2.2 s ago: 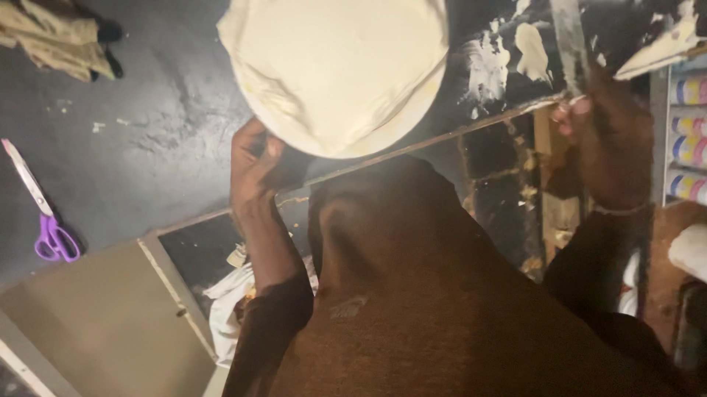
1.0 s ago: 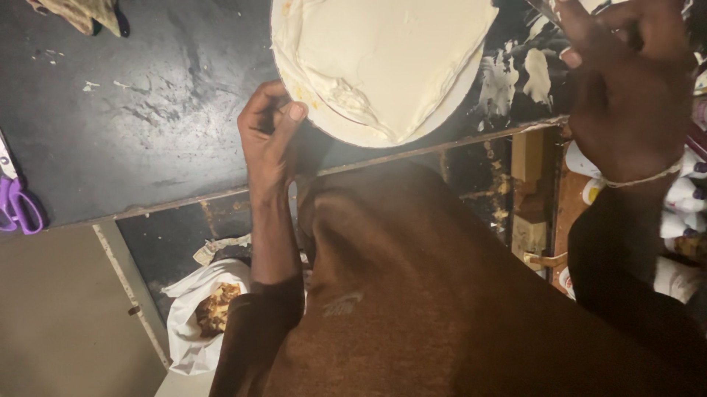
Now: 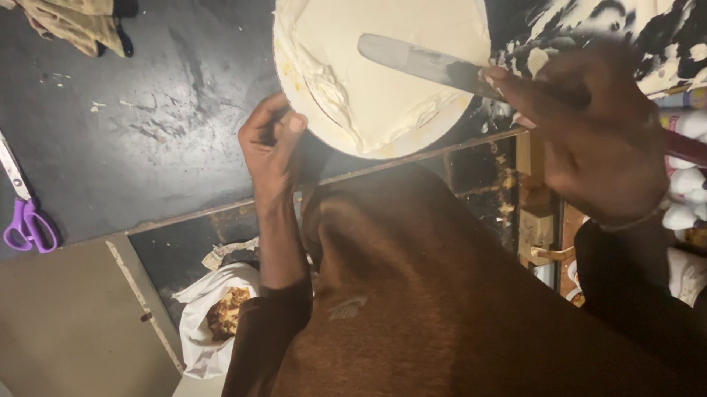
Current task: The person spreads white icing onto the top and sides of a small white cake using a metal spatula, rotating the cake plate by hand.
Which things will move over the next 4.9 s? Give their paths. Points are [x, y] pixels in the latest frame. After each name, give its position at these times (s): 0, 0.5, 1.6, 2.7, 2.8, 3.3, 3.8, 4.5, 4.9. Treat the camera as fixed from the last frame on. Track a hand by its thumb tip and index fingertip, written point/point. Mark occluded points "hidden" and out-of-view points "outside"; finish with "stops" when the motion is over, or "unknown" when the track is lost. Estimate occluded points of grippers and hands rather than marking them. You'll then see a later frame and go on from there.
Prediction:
white iced cake on a plate: [381, 53] [384, 50] [392, 51] [386, 46] [385, 48] [390, 49] [391, 51] [391, 53] [396, 57]
metal icing spatula with a dark red handle: [481, 81] outside [503, 34] [461, 62] [467, 85] outside [472, 59] [559, 26] [520, 33]
left hand: [300, 118]/[296, 93] [314, 127]/[312, 100] [332, 137]/[324, 108] [308, 121]/[307, 99] [307, 122]/[307, 101] [313, 124]/[309, 102] [314, 125]/[313, 105] [321, 130]/[315, 108] [329, 131]/[323, 106]
right hand: [544, 100]/[511, 89] [575, 36]/[550, 9] [553, 75]/[531, 53] [522, 85]/[490, 64] [523, 105]/[499, 90] [570, 25]/[547, 2] [529, 83]/[498, 65] [582, 65]/[577, 37] [556, 68]/[551, 41]

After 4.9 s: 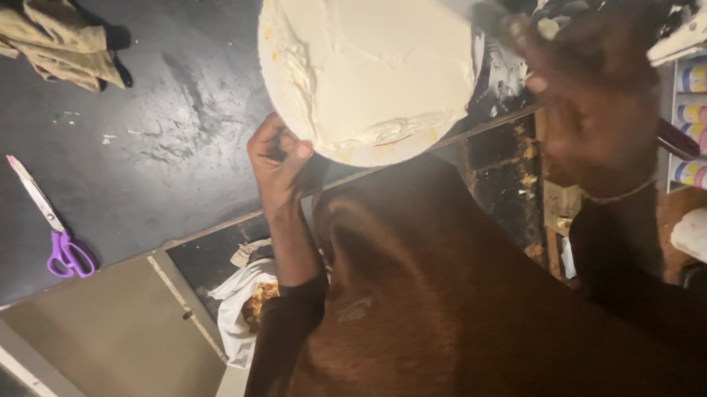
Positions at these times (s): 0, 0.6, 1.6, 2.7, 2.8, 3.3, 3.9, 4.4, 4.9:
white iced cake on a plate: [371, 55] [362, 44] [371, 46] [368, 47] [368, 47] [373, 46] [365, 44] [370, 49] [364, 50]
metal icing spatula with a dark red handle: [497, 22] outside outside [474, 48] outside [425, 80] [466, 50] [494, 3] [493, 54]
left hand: [310, 142]/[301, 116] [273, 134]/[278, 100] [292, 129]/[292, 103] [279, 128]/[289, 103] [277, 127]/[288, 102] [276, 120]/[282, 95] [294, 152]/[301, 113] [305, 141]/[303, 111] [273, 117]/[283, 92]
right hand: [541, 56]/[531, 29] [567, 50]/[558, 16] [551, 31]/[513, 3] [525, 80]/[496, 66] [545, 51]/[518, 37] [483, 101]/[447, 91] [523, 87]/[491, 64] [544, 43]/[517, 21] [545, 101]/[517, 73]

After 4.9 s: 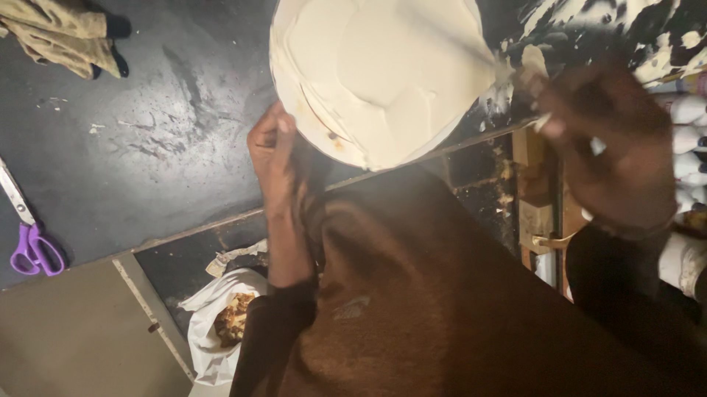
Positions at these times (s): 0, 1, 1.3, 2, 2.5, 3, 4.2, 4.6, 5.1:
white iced cake on a plate: [381, 60] [381, 60] [386, 63] [378, 64] [378, 62] [366, 66] [381, 63] [380, 67] [386, 68]
metal icing spatula with a dark red handle: [506, 71] [528, 34] [443, 116] [511, 62] [484, 92] [473, 93] [480, 97] [474, 94] [481, 94]
left hand: [288, 113]/[298, 92] [281, 112]/[304, 98] [298, 130]/[311, 103] [298, 129]/[309, 118] [354, 197]/[363, 171] [369, 197]/[382, 173] [377, 203]/[386, 170] [367, 172]/[376, 156] [354, 165]/[355, 144]
right hand: [550, 117]/[528, 89] [551, 77]/[539, 51] [479, 135]/[455, 118] [543, 105]/[534, 74] [511, 123]/[493, 95] [507, 121]/[487, 101] [507, 122]/[492, 95] [507, 122]/[490, 100] [514, 122]/[497, 97]

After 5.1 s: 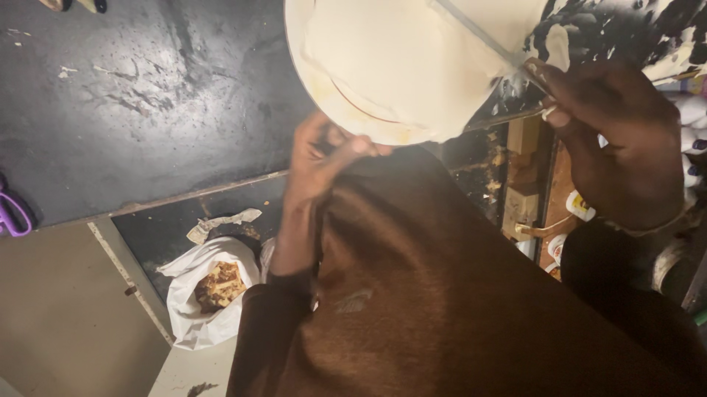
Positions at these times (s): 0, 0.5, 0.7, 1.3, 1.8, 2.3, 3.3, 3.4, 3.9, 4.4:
metal icing spatula with a dark red handle: [523, 69] [519, 71] [514, 76] [518, 83] [524, 85] [530, 85] [530, 89] [528, 86] [519, 92] [534, 84]
left hand: [364, 141]/[366, 116] [338, 126]/[334, 94] [372, 153]/[372, 130] [349, 131]/[351, 100] [385, 167]/[388, 127] [389, 175]/[397, 138] [378, 133]/[375, 109] [398, 150]/[407, 131] [359, 136]/[363, 119] [346, 127]/[342, 102]
right hand: [555, 106]/[541, 74] [552, 104]/[540, 70] [549, 113]/[537, 80] [540, 113]/[532, 88] [552, 123]/[542, 89] [555, 119]/[542, 89] [554, 121]/[547, 90] [555, 123]/[547, 89] [543, 123]/[536, 99] [547, 115]/[543, 84]

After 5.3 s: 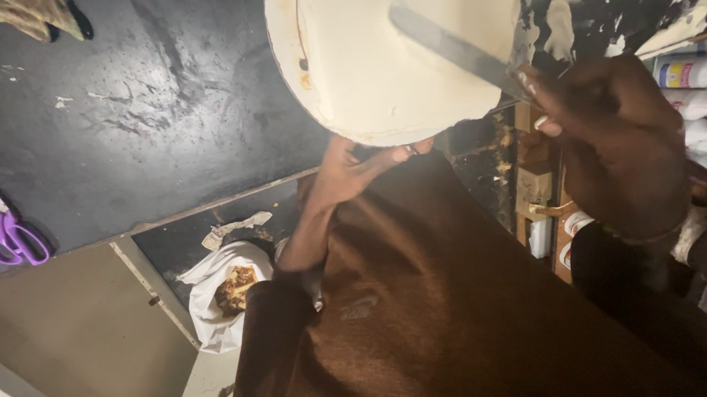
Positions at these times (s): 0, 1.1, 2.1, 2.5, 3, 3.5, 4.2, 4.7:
white iced cake on a plate: [392, 29] outside [358, 1] [384, 12] [418, 14] [415, 44] [408, 77] [410, 80]
metal icing spatula with a dark red handle: [510, 79] [619, 82] [525, 97] [577, 81] [533, 160] [629, 27] hidden hidden
left hand: [408, 154]/[416, 133] [402, 138]/[386, 98] [423, 135]/[401, 88] [357, 156]/[353, 106] [325, 106]/[334, 70] [322, 120]/[337, 115] [331, 124]/[348, 113] [340, 127]/[351, 115]
right hand: [543, 103]/[524, 87] [618, 91]/[620, 58] [531, 109]/[534, 90] [548, 119]/[584, 91] [529, 201]/[520, 173] [642, 68]/[636, 50] unknown

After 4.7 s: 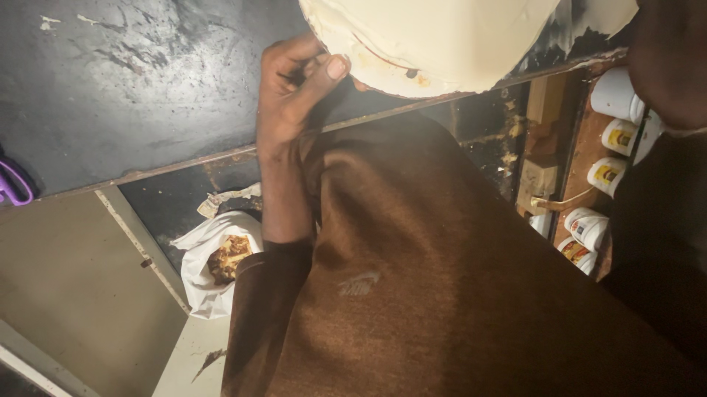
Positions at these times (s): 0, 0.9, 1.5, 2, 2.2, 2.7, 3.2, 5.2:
white iced cake on a plate: [431, 11] [421, 23] [440, 5] outside outside [434, 9] [428, 19] [409, 10]
metal icing spatula with a dark red handle: hidden [533, 26] [613, 36] [660, 42] hidden hidden hidden hidden
left hand: [344, 64]/[358, 51] [357, 71]/[357, 77] [384, 94]/[392, 76] [358, 90]/[357, 87] [374, 90]/[375, 84] [387, 88]/[377, 91] [383, 94]/[375, 98] [322, 61]/[334, 72]

